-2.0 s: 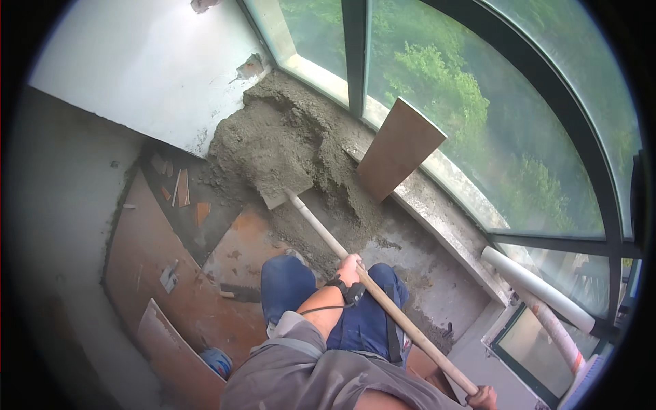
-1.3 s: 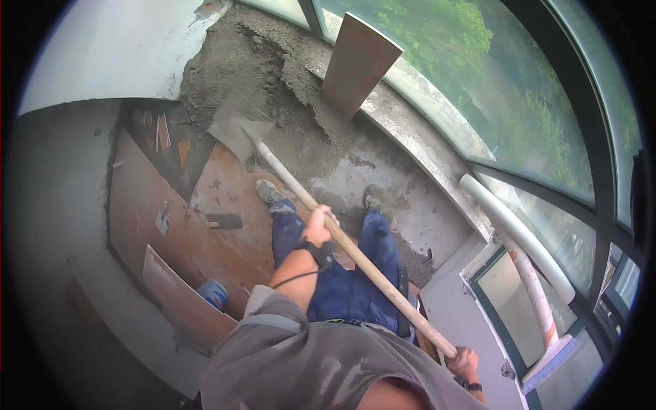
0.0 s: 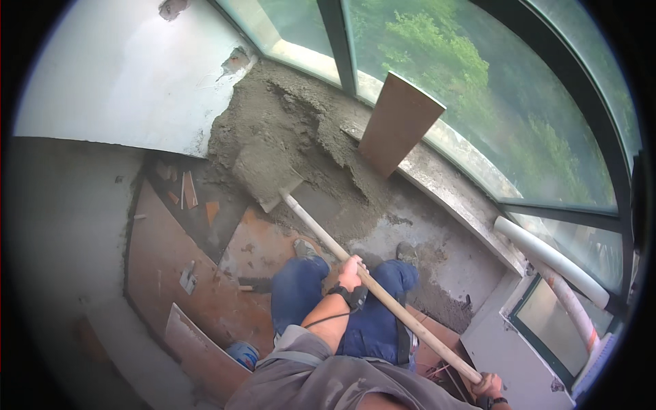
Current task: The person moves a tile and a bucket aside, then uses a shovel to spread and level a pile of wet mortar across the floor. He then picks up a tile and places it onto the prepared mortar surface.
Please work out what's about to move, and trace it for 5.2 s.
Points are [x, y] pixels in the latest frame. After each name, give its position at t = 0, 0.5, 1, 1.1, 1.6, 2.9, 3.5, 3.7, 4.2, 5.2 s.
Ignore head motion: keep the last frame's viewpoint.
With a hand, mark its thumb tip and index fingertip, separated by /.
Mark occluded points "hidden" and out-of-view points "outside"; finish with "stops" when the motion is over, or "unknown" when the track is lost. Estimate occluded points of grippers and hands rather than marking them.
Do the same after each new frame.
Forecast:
wooden-handled shovel: [337, 250] [314, 244] [453, 299] [446, 281] [401, 247] [449, 300] [368, 261] [371, 257] [427, 241] [477, 234]
brown rectangular tile: [399, 123] [399, 123] [399, 123] [399, 123] [399, 123] [399, 123] [399, 123] [399, 123] [399, 123] [397, 147]
left hand: [360, 258]/[358, 259] [333, 248]/[327, 248] [480, 315]/[479, 318] [475, 297]/[474, 300] [424, 256]/[422, 258] [477, 312]/[477, 315] [398, 271]/[387, 271] [408, 262]/[397, 266] [379, 225]/[378, 239] [390, 127]/[387, 117]

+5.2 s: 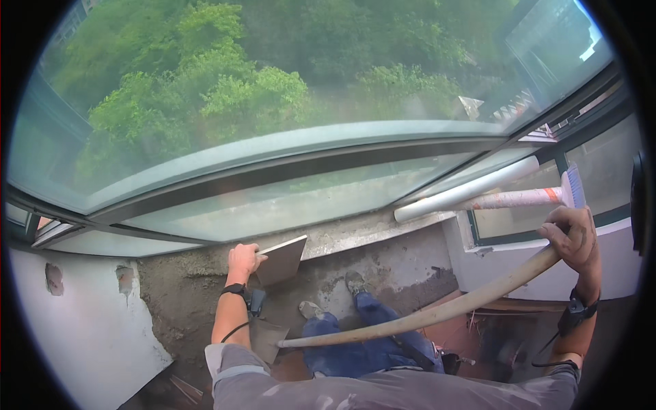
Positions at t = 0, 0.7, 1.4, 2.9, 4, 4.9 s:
wooden-handled shovel: [364, 334] [430, 328] [360, 352] [320, 349] [232, 359] [280, 359]
brown rectangular tile: [280, 260] [322, 246] [334, 213] [326, 205] stops
left hand: [263, 257]/[255, 249] [304, 249]/[300, 239] [313, 212]/[309, 204] [335, 330]/[336, 331] [243, 348]/[244, 352] [297, 347]/[296, 349]
right hand: [549, 224]/[559, 219] [548, 237]/[550, 232] [559, 247]/[561, 241] [534, 280]/[534, 272] [463, 347]/[469, 336] [487, 301]/[487, 295]

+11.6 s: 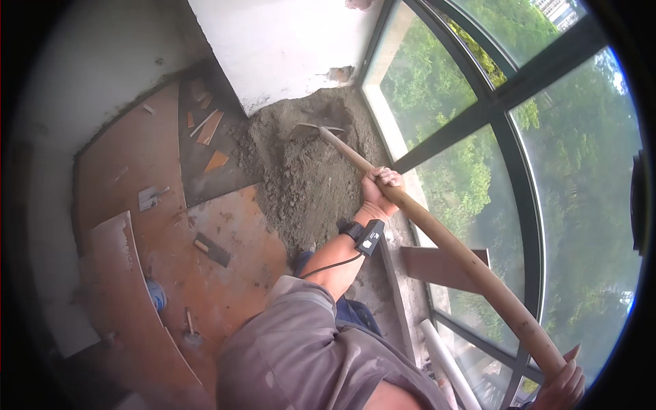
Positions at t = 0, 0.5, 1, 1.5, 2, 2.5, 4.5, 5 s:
wooden-handled shovel: [369, 170] [406, 255] [335, 259] [237, 232] [264, 271] [315, 244] [256, 158] [238, 234]
left hand: [383, 168]/[380, 175] [414, 241]/[411, 247] [361, 266]/[360, 268] [256, 254]/[255, 257] [279, 290]/[273, 291] [327, 268]/[322, 269] [268, 178]/[264, 180] [249, 244]/[243, 246]
right hand: [579, 346]/[576, 358] outside/[526, 409] unknown

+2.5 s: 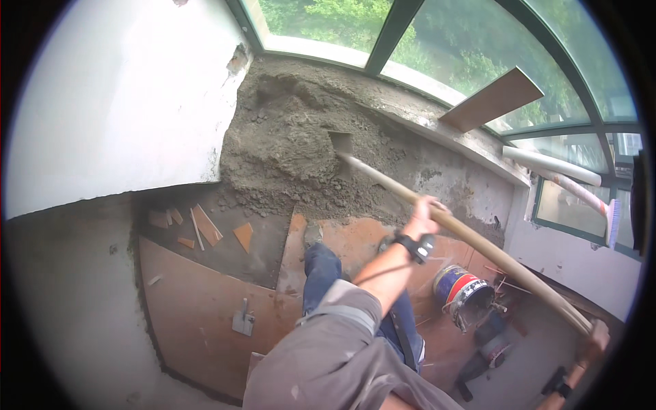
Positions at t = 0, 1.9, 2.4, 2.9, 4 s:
wooden-handled shovel: [412, 197] [311, 212] [357, 267] [431, 298] [341, 237]
left hand: [436, 199]/[434, 205] [314, 203]/[315, 210] [366, 259]/[365, 266] [453, 303]/[452, 304] [359, 236]/[357, 239]
right hand: [585, 315]/[587, 315] [594, 279]/[599, 279] [527, 346]/[530, 346] [552, 383]/[557, 381] [473, 332]/[476, 332]

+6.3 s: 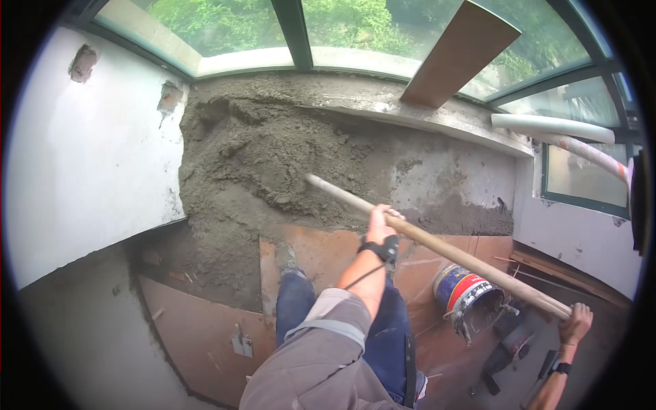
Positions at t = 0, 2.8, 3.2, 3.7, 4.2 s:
wooden-handled shovel: [374, 212] [334, 274] [195, 319] [332, 287] [406, 220]
left hand: [398, 206]/[395, 212] [351, 267]/[351, 271] [205, 307]/[205, 308] [351, 272]/[349, 279] [428, 214]/[429, 220]
right hand: [577, 315]/[579, 315] [567, 304]/[568, 302] [378, 360]/[384, 354] [561, 324]/[564, 323] [594, 298]/[593, 292]

